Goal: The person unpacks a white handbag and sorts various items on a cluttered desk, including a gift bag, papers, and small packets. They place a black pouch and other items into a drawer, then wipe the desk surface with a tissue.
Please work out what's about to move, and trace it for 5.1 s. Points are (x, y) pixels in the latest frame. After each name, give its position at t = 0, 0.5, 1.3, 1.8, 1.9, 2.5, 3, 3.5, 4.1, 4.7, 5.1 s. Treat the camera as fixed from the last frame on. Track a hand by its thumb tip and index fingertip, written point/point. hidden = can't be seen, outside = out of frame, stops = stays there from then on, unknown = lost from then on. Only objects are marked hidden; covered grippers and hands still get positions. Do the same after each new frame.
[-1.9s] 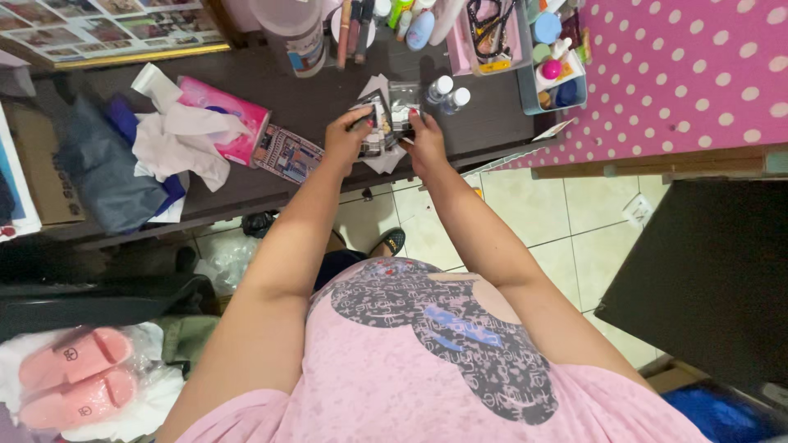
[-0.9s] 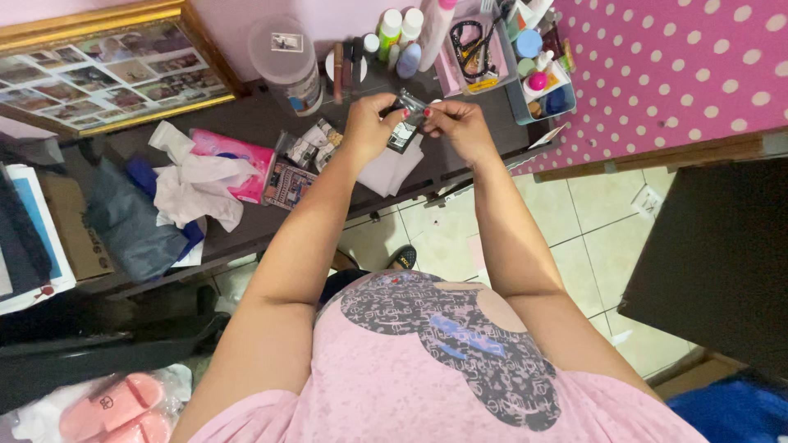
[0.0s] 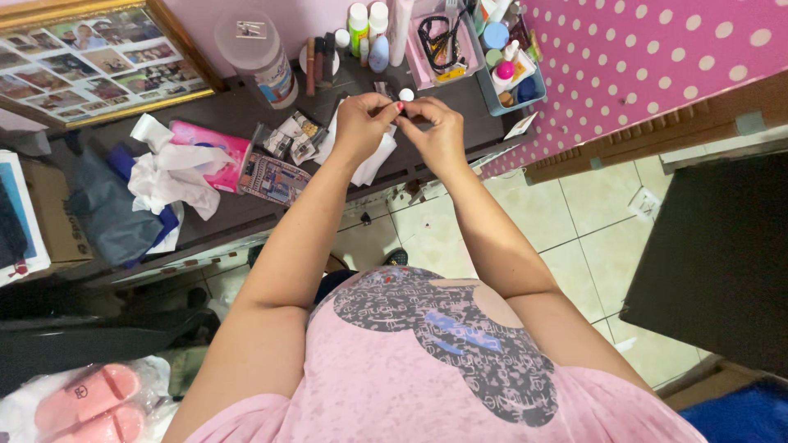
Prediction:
small dark plastic packet: (389, 95) (398, 91) (414, 94) (418, 83) (418, 83) (412, 84) (417, 88) (403, 90) (413, 100) (345, 149) (315, 138)
left hand: (399, 105)/(397, 113) (408, 102)/(407, 105) (414, 94)/(413, 96) (420, 90)/(419, 96) (420, 88)/(418, 96) (412, 90)/(410, 92) (423, 110)/(411, 95) (407, 97)/(410, 97) (407, 110)/(405, 108) (311, 182)/(306, 176) (300, 186)/(297, 169)
right hand: (399, 120)/(403, 105) (417, 112)/(411, 104) (422, 107)/(420, 103) (429, 100)/(427, 89) (428, 99)/(423, 92) (424, 101)/(418, 94) (427, 98)/(421, 93) (417, 106)/(415, 99) (426, 110)/(427, 105) (349, 150)/(352, 154) (316, 146)/(329, 131)

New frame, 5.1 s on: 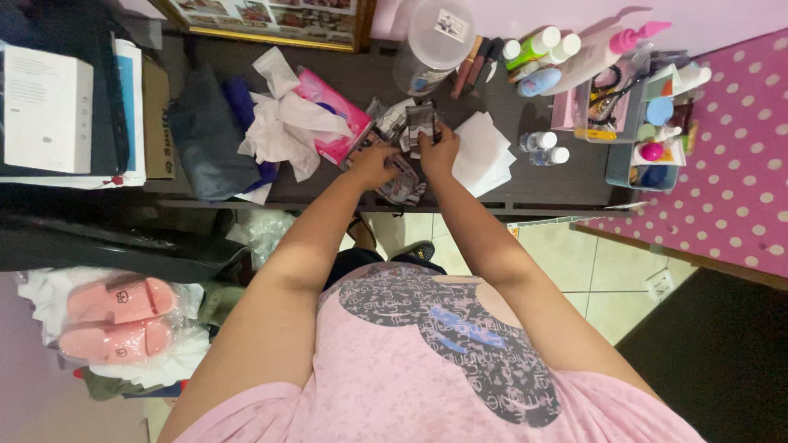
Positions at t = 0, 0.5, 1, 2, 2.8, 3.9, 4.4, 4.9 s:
bunch of small accessory packets: (394, 122) (394, 122) (394, 122) (357, 115) (388, 117) (396, 122) (378, 109) (407, 120)
left hand: (393, 170)/(396, 152) (371, 134)/(373, 125) (424, 129)/(423, 125) (364, 117)/(355, 107) (399, 128)/(386, 113) (401, 138)/(387, 117) (383, 122)/(371, 110) (407, 123)/(403, 122)
right hand: (420, 134)/(437, 123) (424, 143)/(446, 115) (421, 151)/(423, 128) (397, 138)/(410, 115) (439, 139)/(464, 124) (439, 136)/(464, 121) (428, 126)/(421, 122) (416, 129)/(415, 128)

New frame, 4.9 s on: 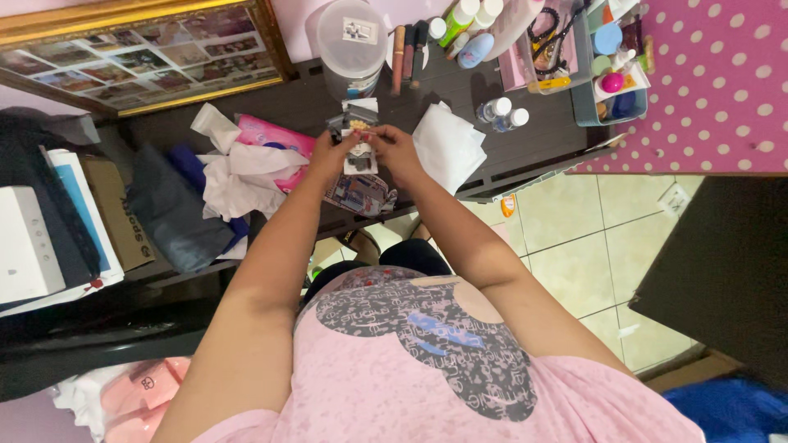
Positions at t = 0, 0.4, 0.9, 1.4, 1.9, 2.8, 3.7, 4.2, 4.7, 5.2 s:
bunch of small accessory packets: (356, 130) (377, 126) (401, 129) (432, 114) (438, 115) (414, 119) (401, 142) (386, 152) (380, 153) (416, 109)
left hand: (357, 134)/(354, 133) (369, 123)/(372, 124) (398, 127)/(395, 125) (431, 117)/(424, 107) (431, 120)/(422, 107) (404, 122)/(391, 108) (402, 158)/(394, 128) (375, 163)/(372, 132) (372, 159)/(367, 137) (406, 129)/(396, 106)
right hand: (369, 136)/(367, 135) (395, 126)/(394, 127) (453, 108)/(455, 110) (467, 120)/(468, 105) (461, 123)/(462, 109) (434, 127)/(436, 114) (401, 161)/(409, 135) (385, 169)/(394, 139) (382, 167)/(386, 144) (409, 134)/(414, 112)

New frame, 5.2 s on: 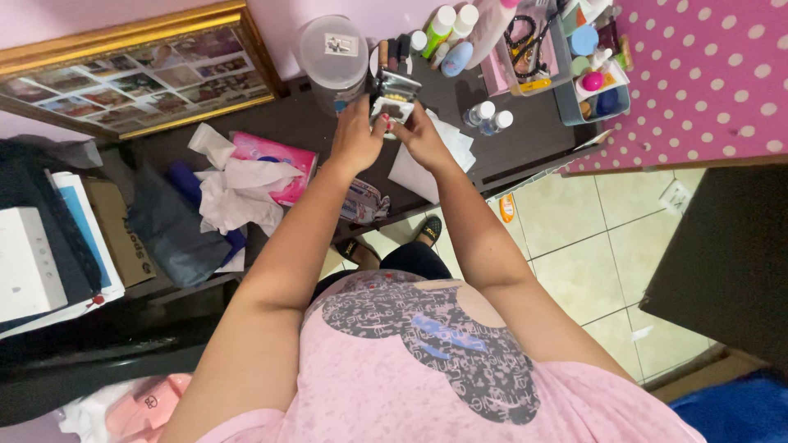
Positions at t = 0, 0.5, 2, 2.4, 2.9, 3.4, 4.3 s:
bunch of small accessory packets: (394, 100) (364, 131) (391, 132) (392, 132) (378, 125) (394, 117) (522, 16)
flat white tissue sheets: (433, 158) (442, 141) (276, 112) stops
small clear white-capped bottle: (479, 113) (479, 113) (479, 113) (479, 113) (456, 85) (453, 62) (441, 73)
small clear white-capped bottle: (496, 122) (496, 122) (496, 122) (496, 122) (476, 90) (475, 63) (460, 81)
left hand: (385, 120)/(373, 98) (365, 138)/(357, 131) (390, 154)/(383, 134) (393, 148)/(385, 133) (383, 142)/(366, 125) (397, 133)/(385, 117) (511, 89)/(497, 49)
right hand: (389, 125)/(392, 103) (402, 147)/(429, 114) (394, 157)/(393, 137) (462, 141)/(493, 129) (436, 94)/(475, 82) (445, 85)/(476, 70) (517, 29)/(538, 3)

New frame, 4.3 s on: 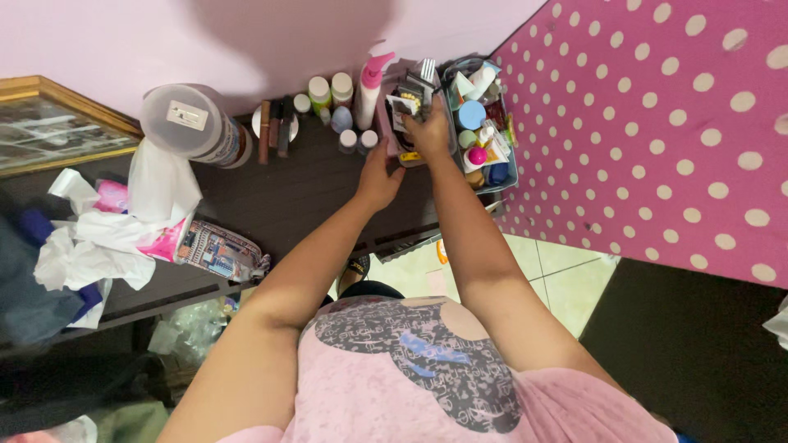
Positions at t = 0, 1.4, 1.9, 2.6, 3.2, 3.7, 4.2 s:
bunch of small accessory packets: (409, 105) (381, 141) stops
patterned pouch: (223, 251) (185, 279) (217, 291) (557, 364) (680, 406) outside outside
left hand: (402, 170)/(385, 135) (195, 276)/(191, 270) (271, 260)/(271, 250) (540, 295)/(535, 295) (635, 314)/(628, 306) (668, 327)/(668, 305) outside/(774, 238)
right hand: (404, 117)/(420, 95) (252, 254)/(251, 239) (284, 243)/(288, 228) (568, 295)/(540, 291) (654, 315)/(638, 302) (704, 319)/(718, 298) outside

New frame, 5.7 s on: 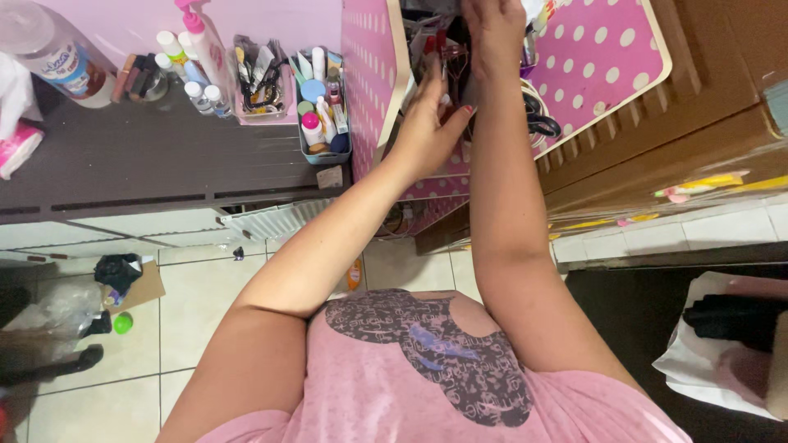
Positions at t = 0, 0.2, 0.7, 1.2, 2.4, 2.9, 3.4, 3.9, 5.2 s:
crumpled white tissue: outside outside outside outside outside (19, 164) outside outside outside
pink tissue pack: (17, 148) (17, 148) (17, 148) (17, 148) (17, 148) outside outside outside outside
left hand: (464, 108)/(435, 51) (425, 113)/(430, 83) (90, 95)/(96, 93) (50, 216)/(35, 204) outside (4, 147)/outside outside outside outside

